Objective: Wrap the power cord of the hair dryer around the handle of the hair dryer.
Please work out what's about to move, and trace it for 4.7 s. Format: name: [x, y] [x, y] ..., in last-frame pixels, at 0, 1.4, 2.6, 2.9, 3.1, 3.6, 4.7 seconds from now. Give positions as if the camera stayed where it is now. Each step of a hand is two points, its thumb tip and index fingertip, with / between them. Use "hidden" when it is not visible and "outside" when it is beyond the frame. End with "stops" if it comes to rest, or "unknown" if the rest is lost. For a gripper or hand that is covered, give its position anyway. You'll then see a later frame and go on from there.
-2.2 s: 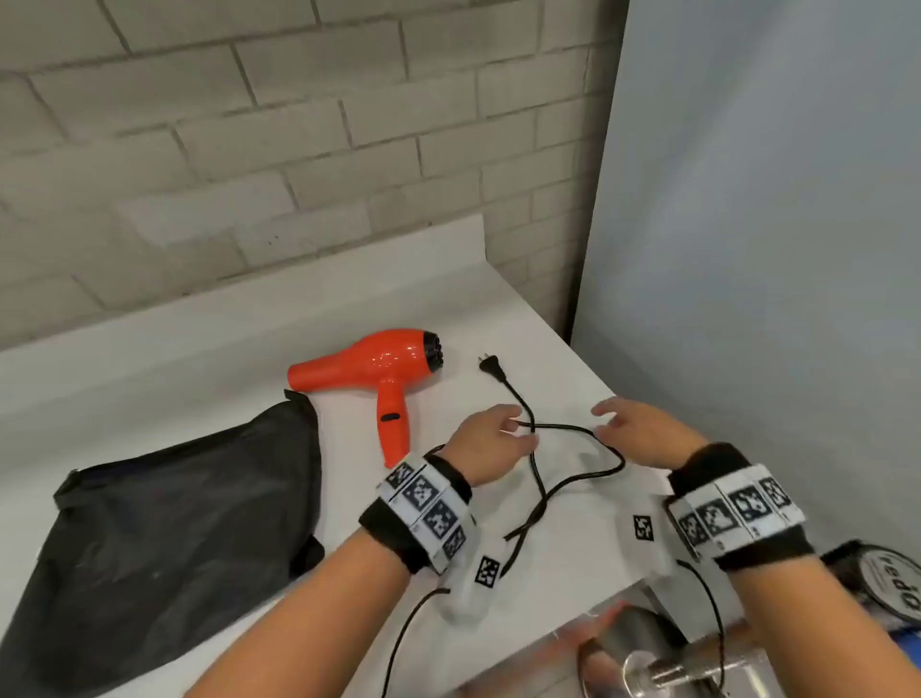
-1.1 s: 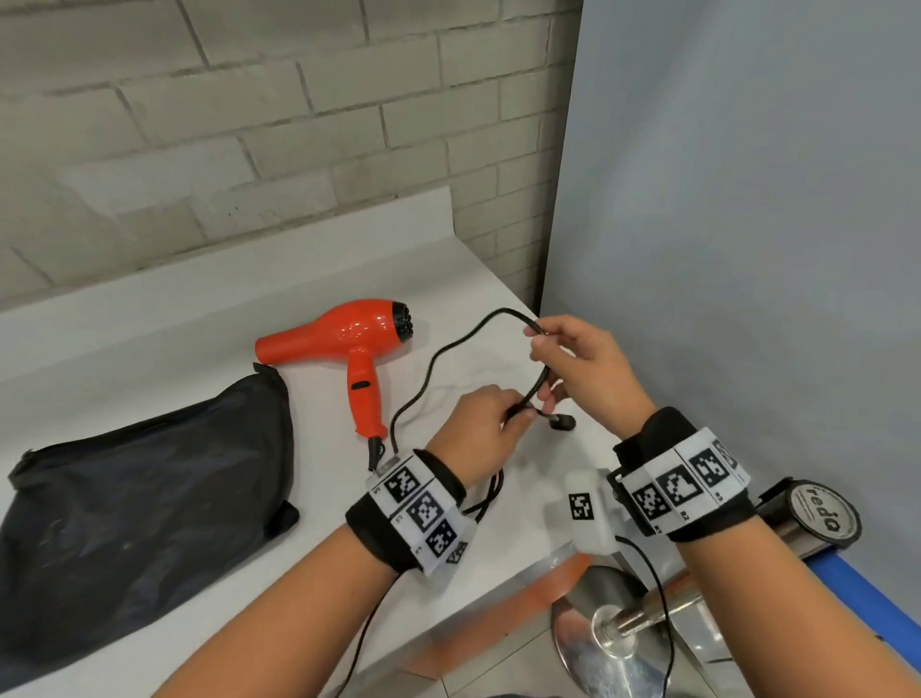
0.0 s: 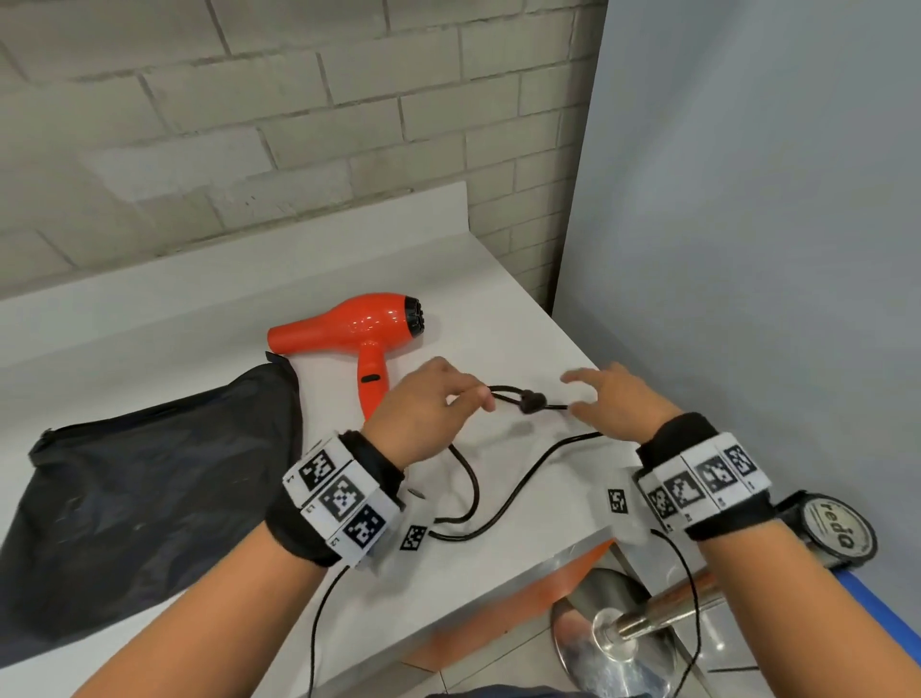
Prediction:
orange hair dryer: [364, 328] [364, 328] [394, 378] [386, 390] [376, 385] [381, 374] [381, 366]
black power cord with plug: [501, 446] [496, 395] [432, 414] [433, 330] [433, 321] [392, 194] [378, 241]
left hand: [484, 385]/[498, 403] [356, 399]/[389, 366] [411, 343]/[413, 319] [404, 360]/[394, 345] [369, 251]/[384, 220] [356, 191]/[371, 225] [347, 183]/[417, 237]
right hand: [570, 404]/[558, 382] [417, 438]/[425, 420] [389, 344]/[398, 311] [419, 242]/[415, 251] [396, 214]/[388, 217] [422, 198]/[382, 178] [365, 206]/[372, 213]

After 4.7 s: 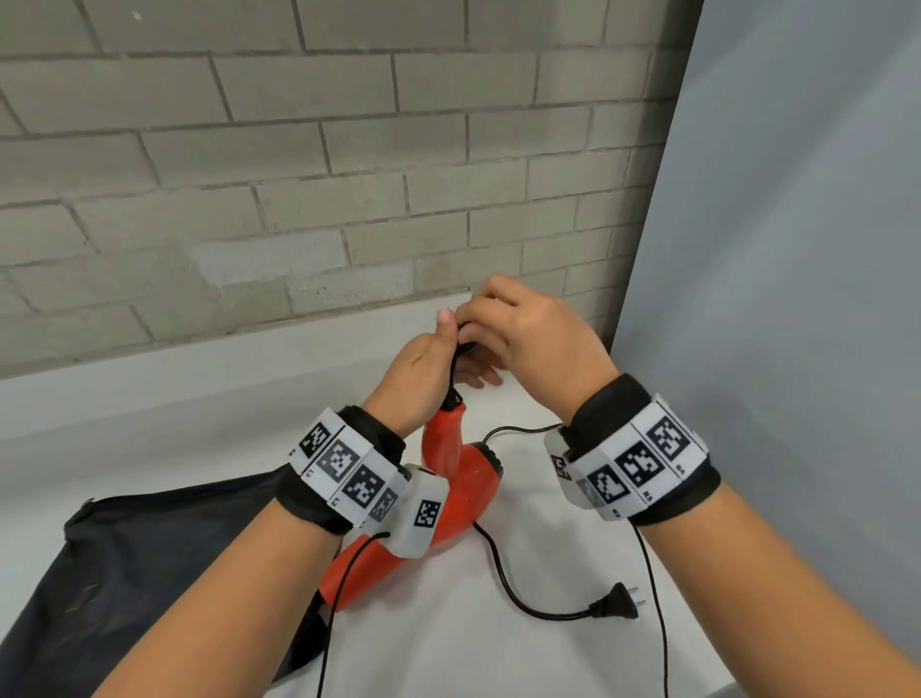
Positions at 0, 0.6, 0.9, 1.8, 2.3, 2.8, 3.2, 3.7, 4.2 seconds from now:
black power cord with plug: [460, 354] [466, 353] [474, 352] [448, 357] [473, 360] [470, 356] [460, 346] [446, 330] [477, 364]
left hand: [442, 301]/[503, 355] [453, 317]/[490, 345] [458, 313]/[490, 341] [426, 306]/[458, 294] [462, 307]/[509, 365] [458, 333]/[493, 347] [435, 320]/[465, 334] [433, 313]/[459, 294] [472, 308]/[496, 387]
right hand: [459, 326]/[459, 328] [478, 315]/[477, 333] [472, 295]/[472, 323] [478, 424]/[478, 415] [474, 305]/[475, 311] [483, 314]/[481, 346] [510, 326]/[491, 346] [484, 406]/[480, 394] [475, 327]/[485, 326]

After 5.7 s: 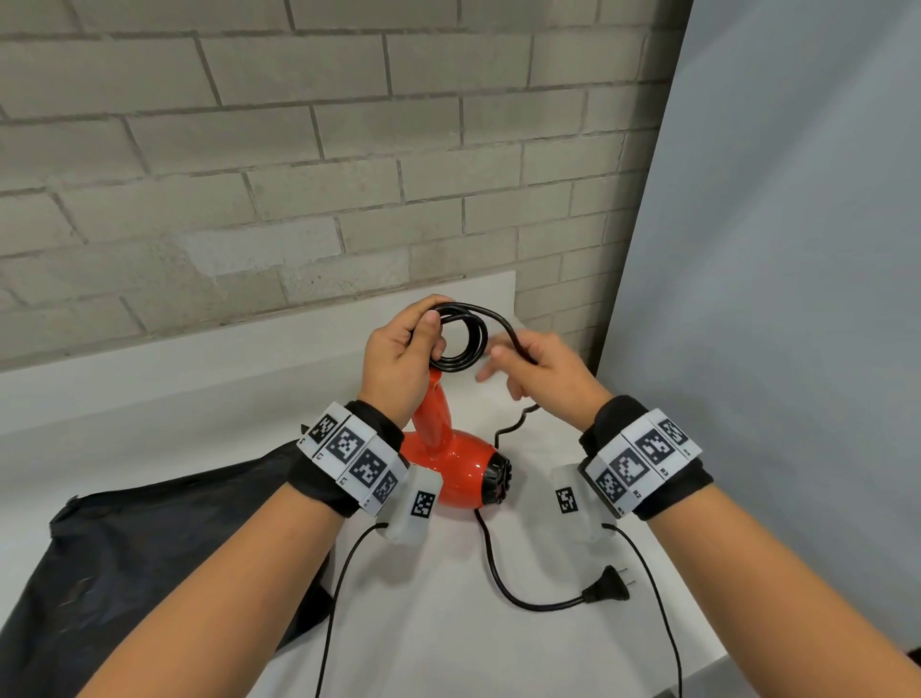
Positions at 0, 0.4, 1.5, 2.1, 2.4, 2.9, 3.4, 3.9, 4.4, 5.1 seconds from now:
black power cord with plug: [459, 337] [463, 335] [484, 339] [476, 344] [476, 337] [486, 327] [473, 321] stops
left hand: [431, 309]/[453, 294] [435, 308]/[453, 289] [456, 310]/[471, 294] [457, 315]/[476, 293] [459, 310]/[476, 285] [470, 307]/[492, 289] [447, 288]/[471, 282] stops
right hand: [493, 348]/[476, 352] [582, 378]/[560, 389] [594, 527]/[605, 540] [487, 359]/[483, 352] [486, 345]/[484, 341] [495, 327]/[501, 310] [583, 462]/[584, 464] [460, 357]/[450, 350] [466, 381]/[460, 350] [511, 308]/[489, 298]

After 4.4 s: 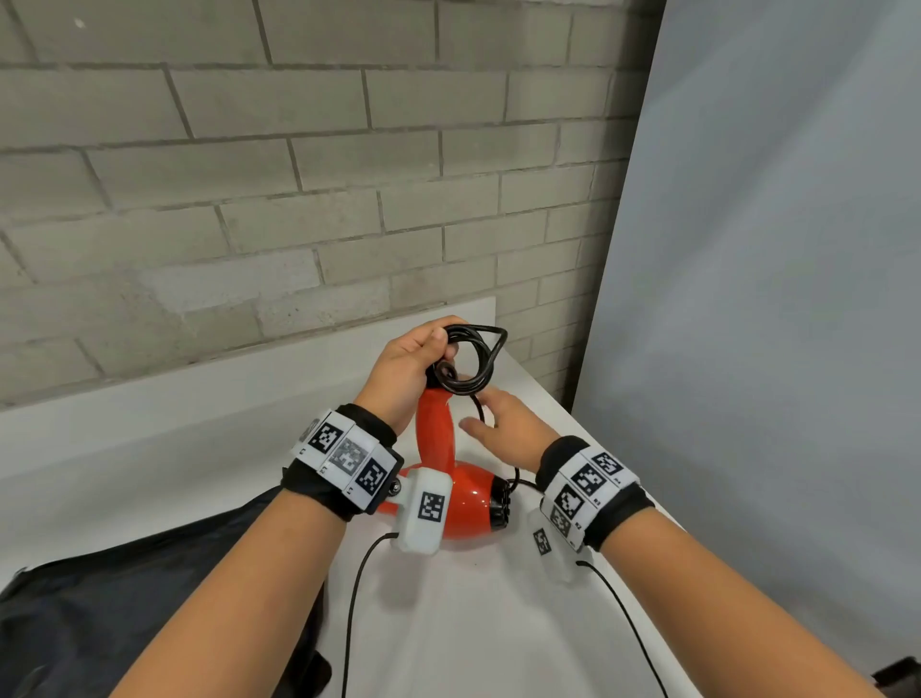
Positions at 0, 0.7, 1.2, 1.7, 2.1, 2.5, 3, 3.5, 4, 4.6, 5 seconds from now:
left hand: [443, 328]/[468, 319] [447, 330]/[472, 321] [449, 331]/[469, 313] [445, 332]/[471, 324] [457, 322]/[465, 321] [463, 345]/[473, 339] [471, 348]/[467, 336] [462, 339]/[471, 322] [460, 334]/[461, 324] [453, 339]/[462, 322] [455, 330]/[462, 326]
right hand: [462, 418]/[453, 386] [510, 347]/[488, 337] [488, 334]/[485, 324] [457, 360]/[454, 352] [476, 380]/[451, 368] [483, 335]/[473, 345] [474, 295]/[468, 303] [484, 326]/[469, 324] [549, 451]/[551, 433] [595, 456]/[585, 449] [577, 350]/[558, 333]

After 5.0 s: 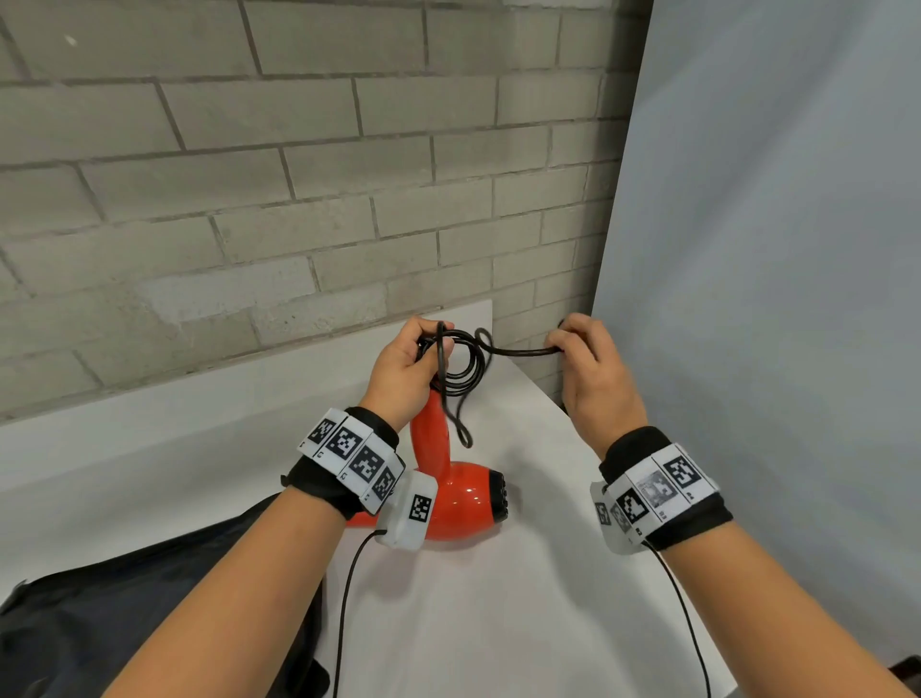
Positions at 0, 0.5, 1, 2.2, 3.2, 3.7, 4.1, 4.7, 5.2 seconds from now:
black power cord with plug: [459, 361] [462, 365] [473, 368] [466, 368] [465, 376] [475, 383] [461, 375] stops
left hand: [447, 334]/[454, 331] [453, 330]/[456, 328] [475, 339]/[481, 348] [463, 336]/[475, 337] [460, 336]/[479, 348] [482, 357]/[497, 328] [461, 344]/[475, 336] stops
right hand: [569, 352]/[549, 336] [488, 363]/[472, 359] [484, 356]/[486, 330] [509, 389]/[502, 388] [483, 393]/[465, 398] [501, 315]/[487, 320] [530, 360]/[512, 388] [562, 475]/[556, 453] [550, 480]/[563, 481]

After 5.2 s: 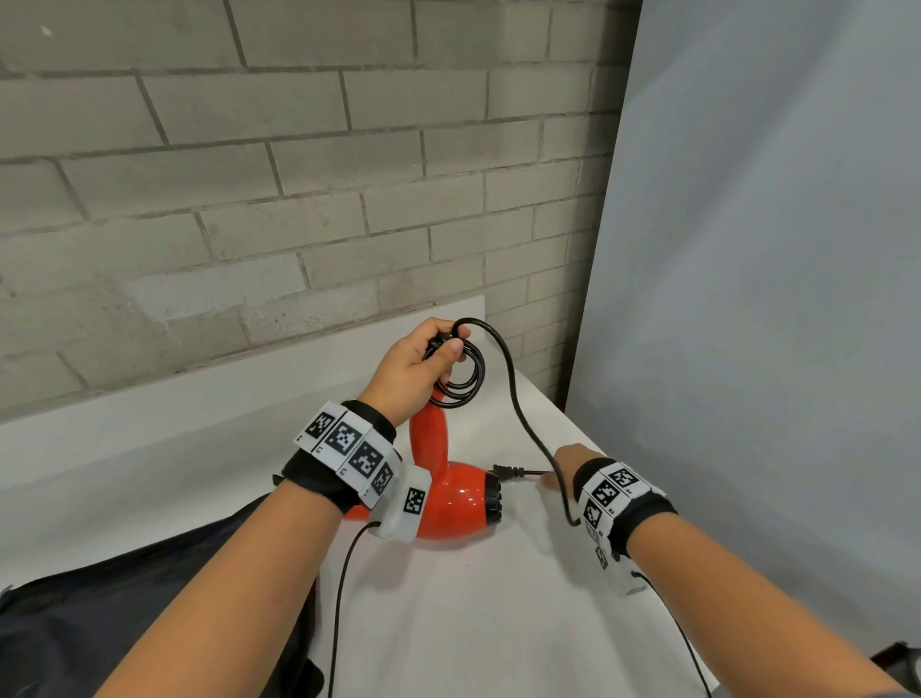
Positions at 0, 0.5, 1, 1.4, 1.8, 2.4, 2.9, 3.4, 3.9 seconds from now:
black power cord with plug: [458, 368] [457, 363] [467, 362] [468, 366] [464, 362] [466, 367] [477, 374] [475, 373] [456, 373]
left hand: [456, 338]/[470, 332] [450, 332]/[463, 325] [462, 335]/[475, 323] [464, 341]/[484, 325] [463, 338]/[475, 320] [470, 342]/[485, 320] [482, 351]/[499, 327] [475, 350]/[495, 332] [452, 344]/[476, 326]
right hand: [544, 475]/[556, 476] [545, 354]/[543, 382] [506, 366]/[503, 381] [469, 370]/[487, 382] [492, 359]/[489, 372] [489, 361]/[491, 371] [490, 374]/[495, 333] [483, 378]/[475, 322] [540, 398]/[529, 402]

